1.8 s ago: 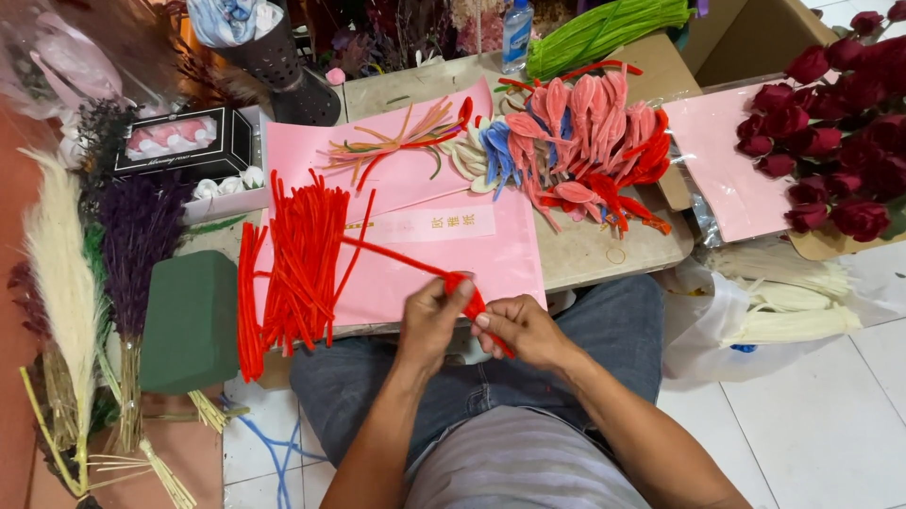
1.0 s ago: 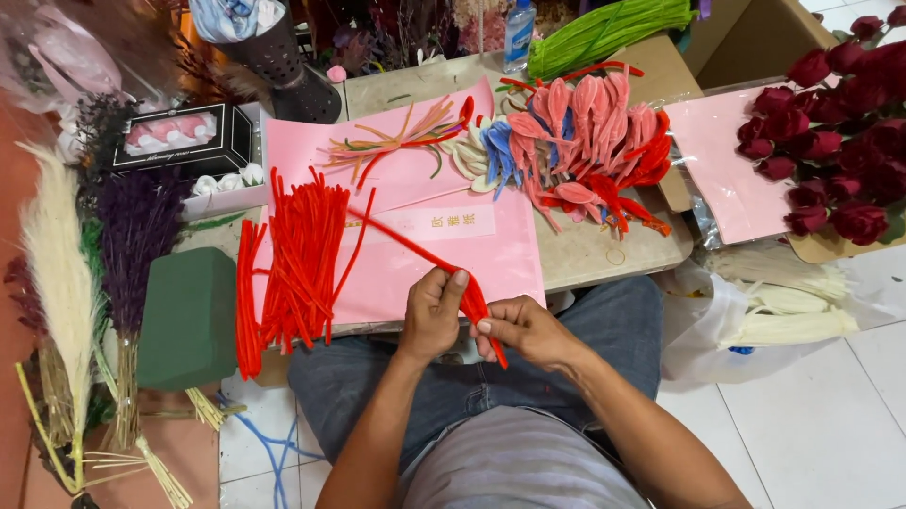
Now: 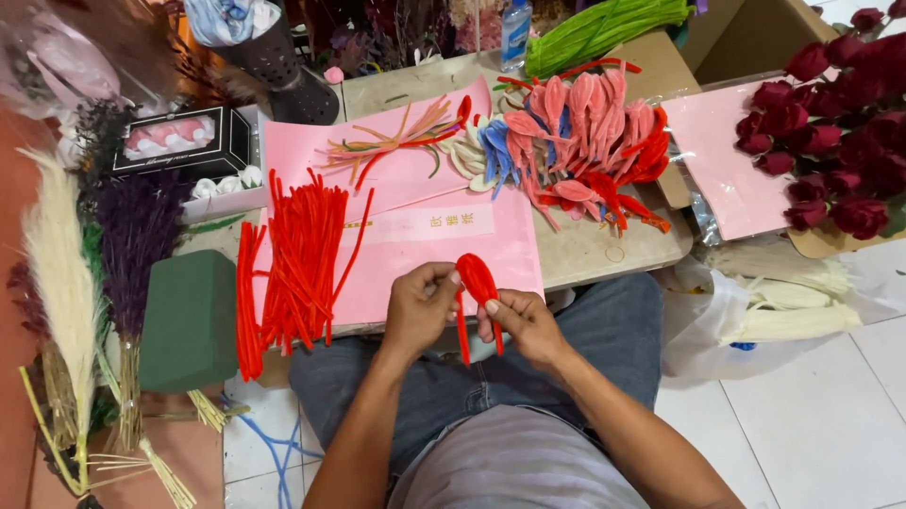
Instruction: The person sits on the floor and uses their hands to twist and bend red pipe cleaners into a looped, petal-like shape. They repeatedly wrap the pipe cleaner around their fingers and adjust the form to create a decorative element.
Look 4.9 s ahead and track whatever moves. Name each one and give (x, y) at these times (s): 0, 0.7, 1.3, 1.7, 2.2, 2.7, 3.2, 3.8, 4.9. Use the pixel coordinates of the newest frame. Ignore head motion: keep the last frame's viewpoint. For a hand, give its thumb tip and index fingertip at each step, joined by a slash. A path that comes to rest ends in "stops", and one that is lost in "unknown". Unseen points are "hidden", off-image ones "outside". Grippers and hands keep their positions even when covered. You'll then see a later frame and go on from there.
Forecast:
red pipe cleaner petal: (477, 283) (478, 282) (474, 285) (468, 296) (463, 305) (485, 328) (478, 314) (470, 298) (476, 304)
left hand: (455, 280)/(458, 276) (476, 306)/(468, 280) (470, 305)/(466, 289) (469, 292)/(466, 283) (442, 273)/(451, 289) (489, 339)/(497, 317) (488, 335)/(489, 333) (460, 304)/(461, 299) (469, 318)/(473, 313)
right hand: (490, 301)/(480, 319) (480, 294)/(482, 324) (474, 301)/(469, 325) (480, 318)/(482, 339) (475, 316)/(477, 343) (491, 332)/(506, 359) (497, 337)/(512, 357) (493, 320)/(485, 315) (477, 312)/(478, 309)

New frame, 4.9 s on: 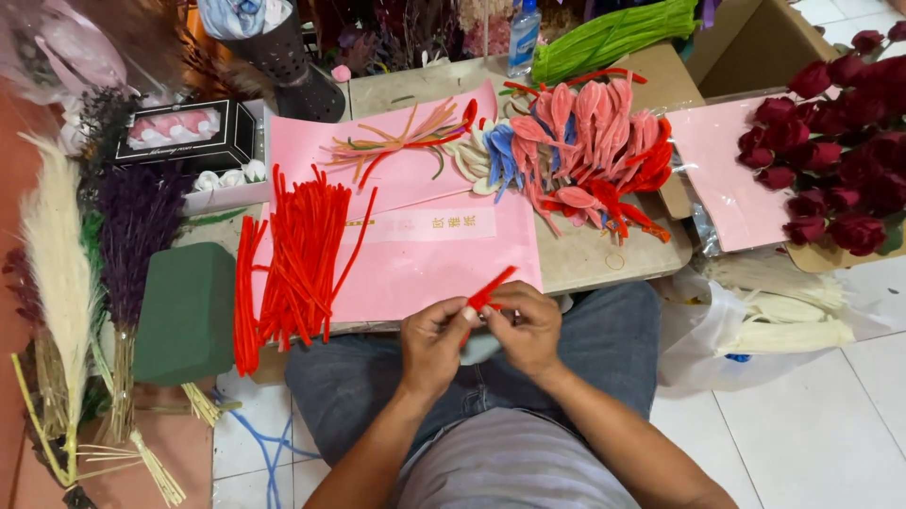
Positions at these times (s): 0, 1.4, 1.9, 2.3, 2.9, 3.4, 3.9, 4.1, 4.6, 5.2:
red pipe cleaner petal: (480, 300) (469, 317) (493, 280) (476, 275) (496, 305) (493, 307) (493, 320) (492, 328) (499, 327) (486, 301)
left hand: (472, 314)/(477, 309) (468, 330)/(479, 327) (469, 293)/(457, 270) (484, 288)/(491, 305) (500, 336)/(501, 329) (490, 319)/(493, 314) (502, 339)/(496, 331) (499, 344)/(495, 336) (497, 359)/(495, 348) (498, 340)/(486, 337)
right hand: (481, 308)/(482, 305) (480, 317)/(476, 312) (504, 310)/(504, 313) (472, 339)/(476, 351) (505, 281)/(501, 292) (493, 301)/(495, 298) (500, 295)/(500, 305) (502, 297)/(499, 313) (505, 292)/(505, 307) (501, 306)/(491, 313)

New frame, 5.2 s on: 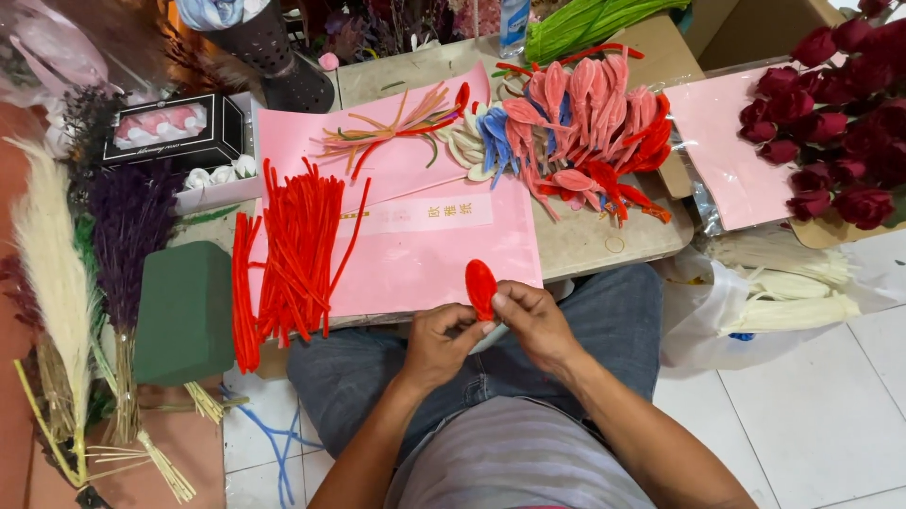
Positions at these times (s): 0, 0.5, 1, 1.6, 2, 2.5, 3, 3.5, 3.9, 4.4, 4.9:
red pipe cleaner petal: (481, 290) (491, 284) (476, 312) (472, 323) (476, 317) (483, 312) (483, 307) (482, 316) (485, 313) (492, 308) (492, 296)
left hand: (494, 329)/(482, 327) (487, 334)/(491, 333) (465, 301)/(464, 295) (465, 291)/(464, 312) (481, 290)/(476, 299) (470, 297)/(472, 291) (481, 311)/(480, 280) (480, 312)/(479, 303) (481, 311)/(482, 310) (481, 323)/(489, 315) (485, 314)/(489, 307)
right hand: (497, 294)/(487, 303) (473, 323)/(480, 326) (481, 347)/(491, 346) (480, 343)/(484, 350) (477, 336)/(478, 337) (491, 312)/(488, 329) (478, 320)/(481, 315) (488, 296)/(491, 299) (498, 285)/(499, 298) (508, 280)/(511, 299) (512, 288)/(512, 294)

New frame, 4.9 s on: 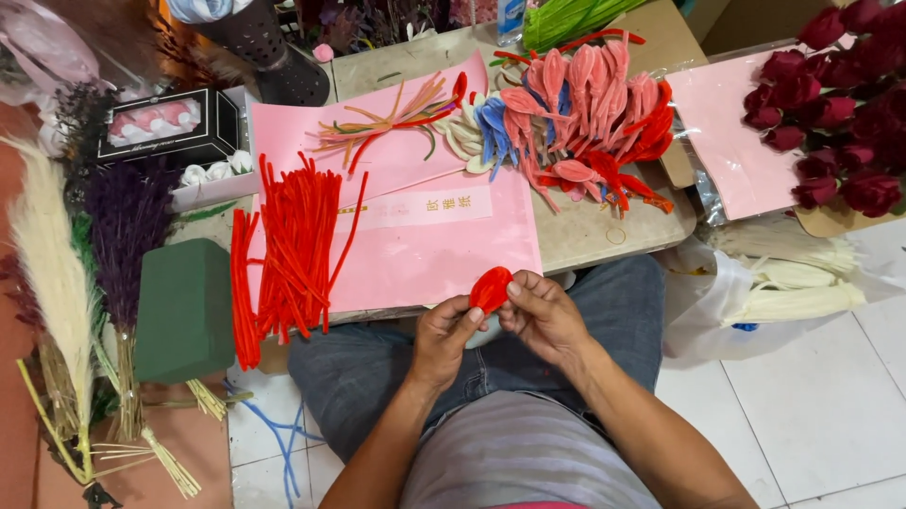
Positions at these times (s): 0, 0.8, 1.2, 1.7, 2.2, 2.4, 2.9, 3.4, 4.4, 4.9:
red pipe cleaner petal: (490, 291) (484, 317) (481, 326) (482, 328) (480, 332) (471, 303) (478, 293) (482, 276) (483, 302) (489, 297)
left hand: (484, 309)/(487, 302) (474, 290)/(471, 312) (468, 285)/(495, 286) (468, 280)/(502, 286) (468, 289)/(492, 313) (456, 259)/(484, 274) (473, 273)/(475, 284) (469, 264)/(473, 266) (473, 299)/(476, 284) (483, 311)/(481, 305)
right hand: (511, 283)/(511, 288) (482, 321)/(481, 328) (479, 315)/(472, 330) (478, 317)/(470, 330) (474, 320)/(466, 335) (464, 335)/(468, 327) (481, 302)/(480, 311) (483, 298)/(487, 289) (487, 307)/(490, 304) (493, 300)/(496, 298)

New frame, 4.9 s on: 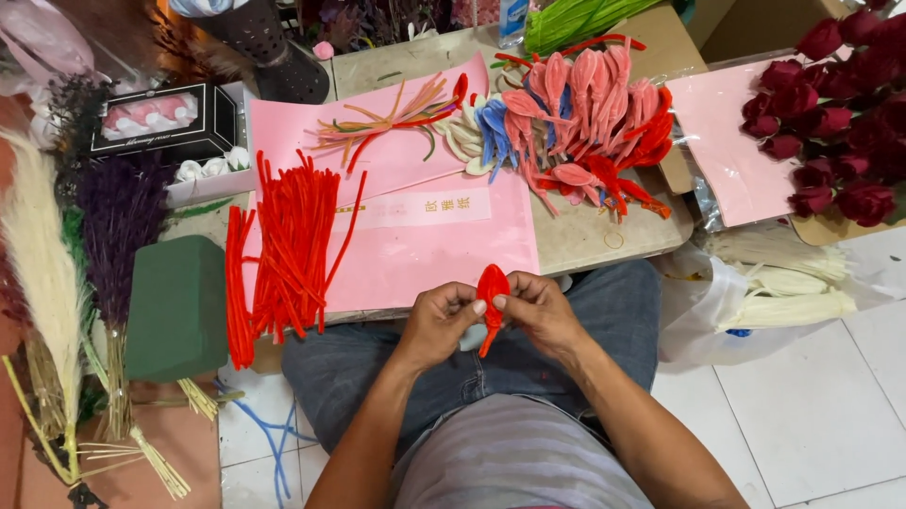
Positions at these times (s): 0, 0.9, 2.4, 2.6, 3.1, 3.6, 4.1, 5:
red pipe cleaner petal: (491, 297) (485, 285) (496, 299) (496, 293) (489, 314) (484, 320) (482, 324) (479, 309)
left hand: (485, 310)/(483, 304) (472, 298)/(476, 301) (495, 327)/(491, 325) (496, 326)/(490, 325) (479, 288)/(484, 294) (471, 283)/(503, 287) (471, 289)/(494, 303) (474, 273)/(479, 295)
right hand: (495, 300)/(497, 298) (509, 279)/(503, 292) (510, 275)/(503, 288) (490, 302)/(488, 307) (486, 319)/(486, 324) (480, 323)/(478, 331) (476, 325)/(472, 333) (480, 339)/(488, 339)

